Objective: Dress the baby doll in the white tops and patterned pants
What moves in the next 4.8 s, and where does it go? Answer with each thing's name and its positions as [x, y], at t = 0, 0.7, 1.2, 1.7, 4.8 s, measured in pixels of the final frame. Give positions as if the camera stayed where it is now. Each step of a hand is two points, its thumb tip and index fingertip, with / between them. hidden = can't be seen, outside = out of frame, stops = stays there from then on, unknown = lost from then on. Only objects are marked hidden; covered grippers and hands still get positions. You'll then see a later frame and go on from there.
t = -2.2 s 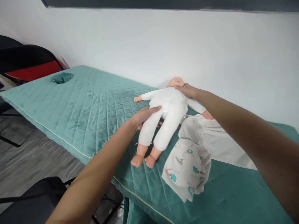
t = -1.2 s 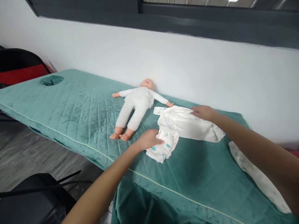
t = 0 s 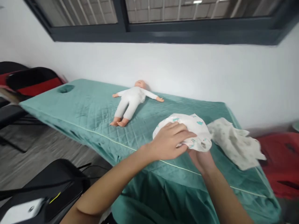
bundle of white and teal-patterned clothes: [187, 129] [116, 133] [19, 201] [32, 209] [57, 186]
left hand: [189, 141]/[193, 137] [102, 131]/[99, 125] [25, 182]/[12, 191] [59, 189]/[49, 192] [172, 120]/[173, 121]

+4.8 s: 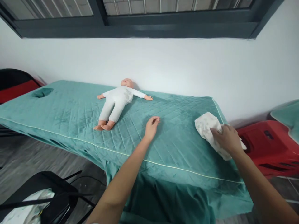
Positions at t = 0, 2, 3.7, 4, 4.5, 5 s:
cream patterned baby pants: hidden [180, 108] [175, 136] [181, 143] [180, 152] [225, 141]
left hand: [160, 118]/[161, 119] [142, 115]/[152, 113] [140, 115]/[150, 112] stops

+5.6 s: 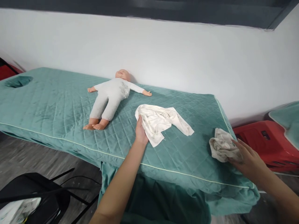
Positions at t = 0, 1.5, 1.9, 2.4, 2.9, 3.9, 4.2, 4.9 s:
white long-sleeved baby top: [158, 121] [182, 127] [164, 129] [167, 124] [169, 114] [169, 114] [168, 114] [170, 112]
left hand: [142, 114]/[149, 111] [139, 97]/[140, 94] [160, 123]/[164, 117] [161, 111]/[158, 102] [164, 103]/[160, 97] [166, 114]/[160, 108] [162, 121]/[161, 115] [138, 112]/[139, 109]

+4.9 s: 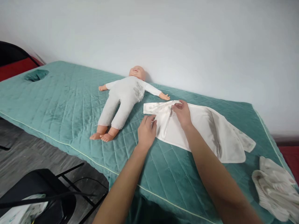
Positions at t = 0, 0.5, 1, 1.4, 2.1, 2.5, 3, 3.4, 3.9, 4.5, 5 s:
white long-sleeved baby top: [196, 127] [203, 127] [202, 128] [199, 130] [199, 130] [198, 128] [198, 129] [198, 129] [195, 129] stops
left hand: [155, 122]/[156, 118] [179, 136]/[185, 131] [182, 142]/[183, 141] [177, 132]/[177, 134] [164, 131]/[165, 125] [165, 130]/[167, 123] [163, 128]/[165, 120] [166, 127]/[166, 120] [166, 128]/[165, 120] [166, 129]/[166, 122] [177, 136]/[182, 128]
right hand: [172, 106]/[178, 101] [187, 105]/[189, 101] [190, 112]/[190, 107] [188, 110]/[189, 107] [179, 111]/[176, 108] [177, 113]/[180, 103] [172, 113]/[176, 103] [181, 129]/[179, 119] [234, 126]/[234, 127] [192, 123]/[199, 116] [198, 119]/[210, 111]

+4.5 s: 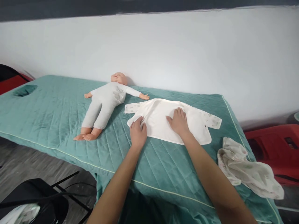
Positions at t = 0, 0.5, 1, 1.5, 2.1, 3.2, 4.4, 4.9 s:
left hand: [144, 124]/[144, 118] [151, 128]/[155, 121] [165, 109]/[162, 103] [162, 107]/[159, 97] [159, 108]/[160, 99] [163, 109]/[164, 106] [166, 110]/[165, 105] [165, 113]/[163, 107]
right hand: [168, 116]/[175, 110] [173, 113]/[183, 104] [175, 113]/[182, 103] [177, 113]/[183, 103] [178, 113]/[182, 105] [174, 114]/[175, 108] [169, 115]/[173, 108] [168, 118]/[172, 110]

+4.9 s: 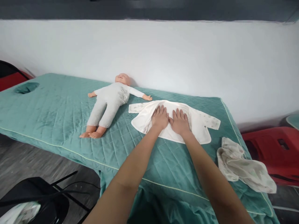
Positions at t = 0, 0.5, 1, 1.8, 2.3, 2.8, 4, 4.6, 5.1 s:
baby doll: [113, 96] [113, 96] [113, 97] [171, 109] [172, 113] [173, 116] [181, 119] stops
white long-sleeved baby top: [171, 121] [172, 123] [172, 123] [172, 123] [172, 123] [155, 125] [161, 124] stops
left hand: [167, 113]/[165, 108] [151, 114]/[154, 105] [98, 102]/[103, 102] [161, 112]/[162, 108] [157, 111]/[159, 111] [153, 111]/[156, 110] [143, 102]/[141, 105] [151, 107]/[151, 110] [155, 107]/[155, 110]
right hand: [170, 118]/[174, 111] [163, 116]/[167, 107] [121, 82]/[134, 80] [177, 84]/[191, 80] [179, 92]/[188, 89] [150, 103]/[148, 102] [157, 107]/[160, 103] stops

